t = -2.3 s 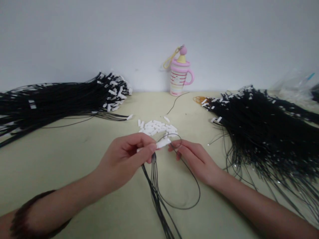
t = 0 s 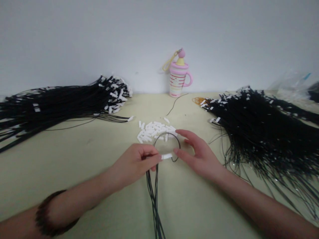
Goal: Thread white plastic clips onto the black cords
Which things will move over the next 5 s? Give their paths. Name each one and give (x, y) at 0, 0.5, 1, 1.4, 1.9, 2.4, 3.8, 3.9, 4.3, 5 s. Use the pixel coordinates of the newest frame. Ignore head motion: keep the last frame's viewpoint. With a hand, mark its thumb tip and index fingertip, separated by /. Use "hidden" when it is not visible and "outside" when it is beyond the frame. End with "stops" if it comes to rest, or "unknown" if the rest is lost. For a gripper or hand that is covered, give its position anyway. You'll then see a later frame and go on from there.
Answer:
bunch of black cords: (153, 178) (155, 179) (158, 177) (158, 176) (155, 174) (154, 172) (151, 166) (151, 166) (153, 172) (158, 184)
white plastic clip: (166, 157) (165, 148) (165, 148) (164, 147) (161, 145) (158, 142) (153, 138) (154, 138) (159, 143) (168, 158)
left hand: (162, 157)/(158, 168) (161, 150)/(156, 162) (161, 148)/(156, 159) (160, 148)/(156, 159) (157, 146)/(158, 153) (155, 143)/(155, 150) (151, 138)/(151, 145) (152, 139)/(151, 146) (156, 145)/(156, 152) (164, 158)/(160, 168)
right hand: (178, 149)/(177, 132) (159, 168)/(159, 178) (160, 165)/(162, 174) (161, 164)/(162, 173) (231, 117)/(226, 114) (180, 160)/(191, 170) (180, 174)/(190, 182) (179, 175)/(189, 184) (176, 166)/(179, 173) (174, 166)/(168, 167)

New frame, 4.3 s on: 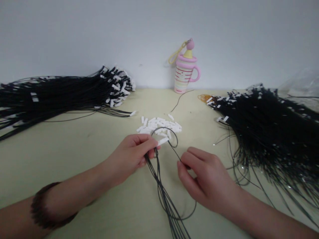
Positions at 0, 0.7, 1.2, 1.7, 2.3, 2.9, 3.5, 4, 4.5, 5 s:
bunch of black cords: (157, 173) (161, 185) (160, 181) (160, 180) (160, 181) (162, 183) (161, 181) (157, 177) (162, 181) (154, 179)
white plastic clip: (163, 141) (173, 157) (170, 150) (169, 147) (169, 148) (170, 150) (169, 148) (166, 142) (184, 216) (168, 156)
left hand: (160, 142)/(159, 150) (169, 157)/(164, 168) (166, 150)/(164, 161) (166, 149)/(160, 162) (165, 149)/(161, 161) (166, 151)/(162, 163) (166, 149)/(161, 161) (162, 142)/(157, 155) (165, 206)/(160, 209) (164, 155)/(158, 165)
right hand: (181, 167)/(184, 175) (180, 167)/(173, 168) (181, 164)/(177, 166) (178, 159)/(175, 160) (178, 157)/(174, 158) (178, 158)/(176, 160) (179, 159)/(173, 157) (182, 160)/(176, 162) (178, 152)/(173, 146) (184, 153)/(174, 148)

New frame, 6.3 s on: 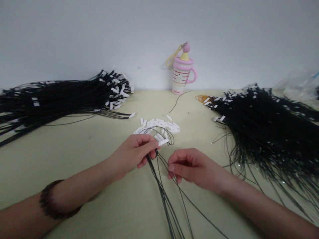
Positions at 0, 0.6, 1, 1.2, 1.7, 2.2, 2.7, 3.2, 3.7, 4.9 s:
bunch of black cords: (157, 173) (156, 172) (153, 167) (153, 168) (153, 168) (154, 169) (159, 183) (155, 174) (169, 177) (155, 172)
white plastic clip: (163, 142) (162, 140) (157, 134) (156, 134) (156, 134) (158, 135) (171, 156) (163, 139) hidden (164, 141)
left hand: (161, 143)/(158, 152) (159, 142)/(159, 149) (154, 136)/(155, 144) (154, 137)/(154, 144) (154, 136)/(154, 144) (154, 137)/(155, 144) (167, 156)/(162, 166) (160, 141)/(155, 150) unknown
right hand: (170, 169)/(171, 175) (252, 98)/(245, 103) (184, 162)/(195, 172) (183, 164)/(194, 173) (183, 165)/(194, 175) (183, 165)/(191, 174) (179, 163)/(178, 167) (178, 158)/(174, 158) (180, 152)/(173, 148) (163, 167)/(165, 176)

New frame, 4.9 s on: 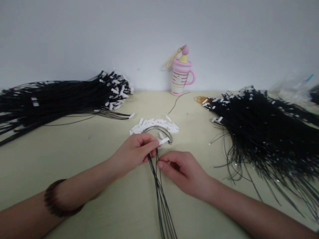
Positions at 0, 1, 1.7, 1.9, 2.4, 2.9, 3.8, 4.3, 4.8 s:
white plastic clip: (164, 141) (162, 139) (158, 136) stops
left hand: (162, 142)/(157, 153) (159, 141)/(159, 149) (156, 138)/(154, 146) stops
right hand: (162, 166)/(165, 175) (291, 146)/(277, 142) (184, 150)/(190, 161) (178, 159)/(186, 168) (177, 159)/(185, 167) (175, 155)/(179, 167) (175, 155)/(176, 168) stops

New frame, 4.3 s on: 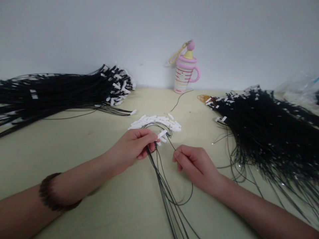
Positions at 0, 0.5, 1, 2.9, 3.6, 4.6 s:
bunch of black cords: (157, 167) (155, 167) (155, 172) (178, 176) (154, 170) (153, 170)
white plastic clip: (162, 134) (162, 134) (168, 145) (195, 224) (166, 141) (165, 138)
left hand: (159, 137)/(159, 144) (160, 136)/(159, 143) (165, 147)/(160, 155) (181, 217)/(174, 229) (162, 141)/(158, 149) (161, 139)/(160, 147)
right hand: (177, 154)/(178, 167) (178, 153)/(177, 165) (176, 157)/(175, 161) (183, 145)/(178, 145) (174, 163)/(173, 165) (281, 91)/(269, 89)

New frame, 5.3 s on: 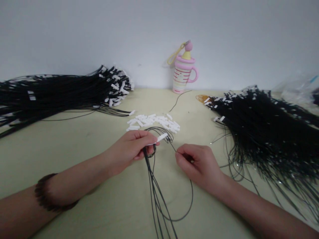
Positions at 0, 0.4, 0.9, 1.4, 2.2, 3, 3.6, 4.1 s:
bunch of black cords: (151, 170) (151, 170) (152, 171) (154, 173) (166, 165) (162, 175) (162, 175) (164, 173)
white plastic clip: (162, 137) (162, 137) (164, 140) (167, 146) (169, 149) (172, 152) (171, 152) (169, 142)
left hand: (160, 138)/(159, 147) (160, 138)/(159, 146) (161, 141)/(158, 150) (164, 146)/(160, 156) unknown
right hand: (180, 157)/(181, 165) (180, 156)/(181, 164) (178, 158)/(180, 165) (177, 156)/(173, 159) (181, 143)/(176, 140) (174, 152)/(172, 150) (173, 152)/(169, 150) (163, 170)/(173, 186)

